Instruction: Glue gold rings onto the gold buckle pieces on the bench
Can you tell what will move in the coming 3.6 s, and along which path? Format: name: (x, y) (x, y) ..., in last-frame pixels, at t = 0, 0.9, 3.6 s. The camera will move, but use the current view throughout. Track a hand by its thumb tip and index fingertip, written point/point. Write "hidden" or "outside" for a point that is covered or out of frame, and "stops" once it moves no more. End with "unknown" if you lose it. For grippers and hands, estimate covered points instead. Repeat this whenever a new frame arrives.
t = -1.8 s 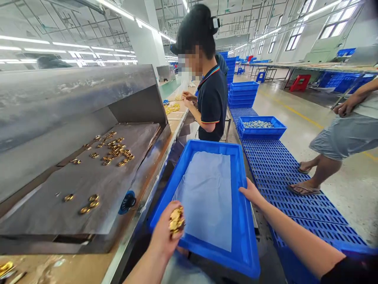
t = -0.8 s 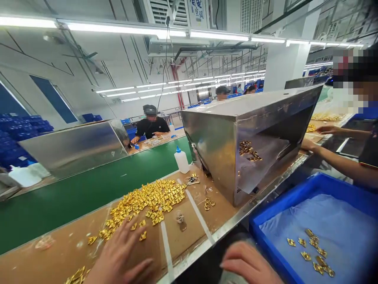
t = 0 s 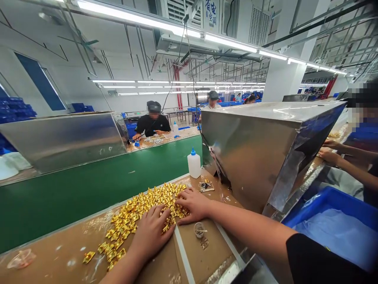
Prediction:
left hand: (171, 223)/(171, 211) (172, 220)/(174, 217) (188, 192)/(187, 185)
right hand: (179, 226)/(175, 205) (179, 216)/(179, 209) unknown

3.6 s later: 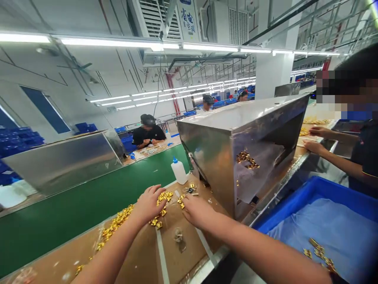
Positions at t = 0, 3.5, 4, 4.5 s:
handful of gold buckle pieces: hidden (270, 233) (325, 256) (327, 268)
handful of gold buckle pieces: (162, 198) hidden hidden (276, 267)

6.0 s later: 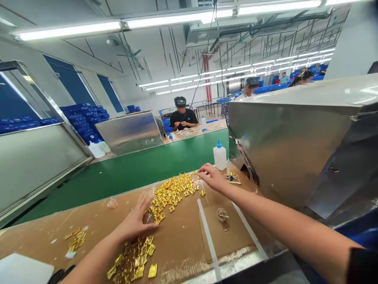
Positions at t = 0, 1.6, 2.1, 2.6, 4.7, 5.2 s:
left hand: (156, 222)/(153, 196) (182, 204)/(180, 195) unknown
right hand: (199, 174)/(199, 175) (193, 195)/(194, 191) unknown

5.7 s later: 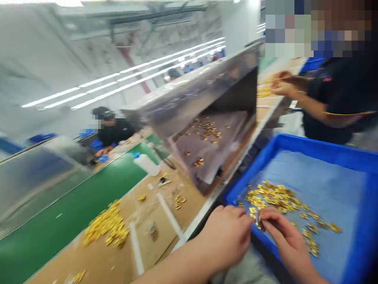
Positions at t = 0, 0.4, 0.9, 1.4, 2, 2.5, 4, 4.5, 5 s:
handful of gold buckle pieces: hidden hidden hidden hidden (120, 229) (122, 219) (105, 200) (250, 218) (317, 203)
handful of gold buckle pieces: hidden hidden hidden hidden (88, 257) (82, 266) (63, 275) (189, 239) (288, 210)
left hand: (250, 232)/(255, 225) (66, 238)/(74, 232) (99, 219)/(104, 210) outside/(89, 248) (95, 256)/(96, 241) (88, 267)/(96, 249) (71, 267)/(68, 276) unknown
right hand: (261, 222)/(258, 221) (126, 220)/(114, 221) (99, 222)/(100, 210) (121, 254)/(90, 243) (118, 240)/(112, 232) (118, 230)/(120, 221) (97, 206)/(106, 207) (240, 197)/(242, 211) (309, 191)/(312, 193)

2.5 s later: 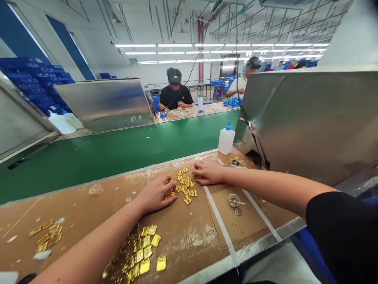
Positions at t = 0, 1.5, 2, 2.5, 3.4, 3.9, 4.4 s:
handful of gold buckle pieces: (200, 175) (204, 152) outside outside hidden hidden hidden
handful of gold buckle pieces: (169, 192) (160, 190) (272, 235) outside hidden hidden hidden
small pile of gold buckle pieces: (186, 186) (186, 186) (186, 186) (186, 186) (186, 186) (189, 177) (190, 179)
left hand: (175, 196)/(178, 186) (167, 188)/(161, 193) unknown
right hand: (197, 182)/(196, 175) (198, 153)/(202, 158) outside outside (368, 267)/(360, 261) (197, 182)/(189, 162) (195, 189)/(186, 173)

